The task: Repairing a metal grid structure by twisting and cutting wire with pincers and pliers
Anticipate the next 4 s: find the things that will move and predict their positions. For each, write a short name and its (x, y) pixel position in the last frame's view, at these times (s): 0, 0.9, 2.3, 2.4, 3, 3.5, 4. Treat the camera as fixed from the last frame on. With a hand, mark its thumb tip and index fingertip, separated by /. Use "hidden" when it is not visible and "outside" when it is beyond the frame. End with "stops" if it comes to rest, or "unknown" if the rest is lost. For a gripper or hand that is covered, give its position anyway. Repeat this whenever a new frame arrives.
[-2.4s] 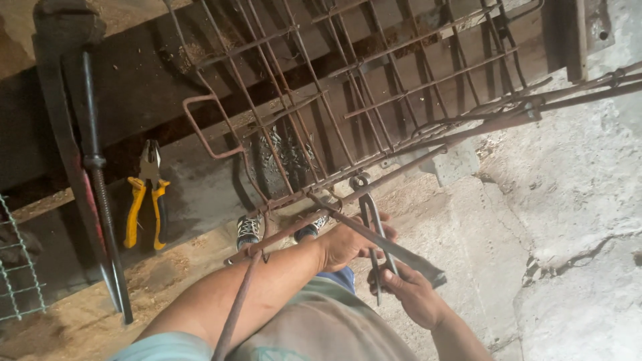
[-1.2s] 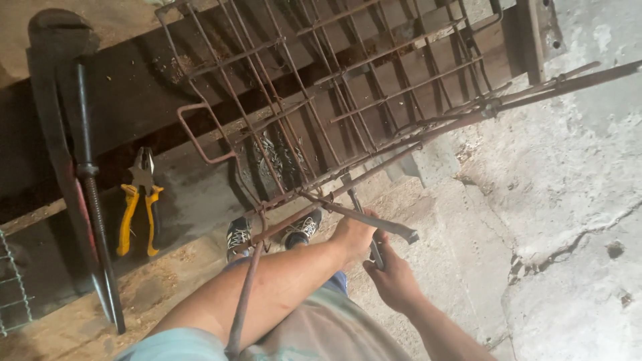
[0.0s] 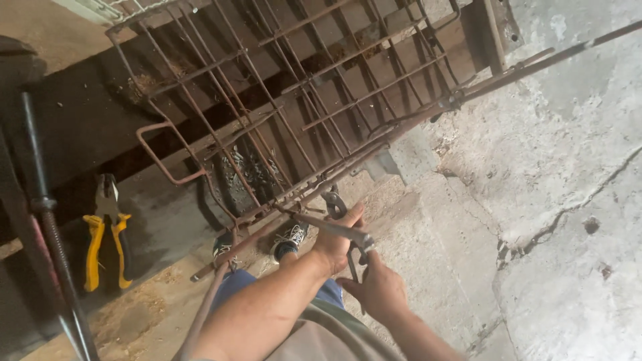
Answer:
long steel pincers: (347, 233) (349, 239) (316, 281) (304, 286) (254, 297) (263, 293) (257, 292)
left hand: (361, 205)/(357, 227) (371, 224)/(354, 224) (317, 269)/(321, 277) (307, 274)/(312, 285) (251, 283)/(256, 283) (259, 278)/(261, 275) (255, 279)/(270, 285)
right hand: (338, 283)/(362, 265) (347, 288)/(356, 290) (331, 323)/(333, 300) (317, 320)/(319, 297) (333, 201)/(340, 206) (331, 196)/(333, 171) (331, 179)/(325, 170)

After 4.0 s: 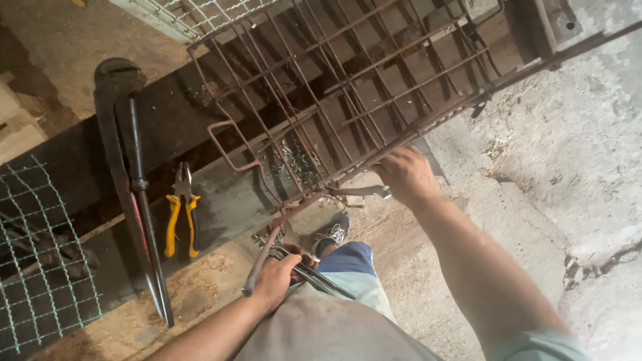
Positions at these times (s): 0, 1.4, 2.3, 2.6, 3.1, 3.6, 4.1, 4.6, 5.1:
long steel pincers: (301, 269) (261, 283) (242, 290) (242, 286) (243, 283) (244, 284) (268, 270) (381, 266) (423, 223)
left hand: (299, 257)/(313, 263) (258, 270)/(258, 269) (239, 277)/(240, 277) (238, 276)/(243, 278) (239, 272)/(243, 273) (241, 272)/(246, 273) (266, 260)/(277, 268) (344, 262)/(340, 230) (364, 184)/(366, 172)
right hand: (370, 169)/(365, 161) (336, 184)/(336, 198) (339, 183)/(335, 197) (339, 186)/(337, 200) (337, 183)/(338, 199) (341, 191)/(332, 205) (290, 298)/(292, 264) (378, 286)/(382, 286) (415, 243)/(412, 236)

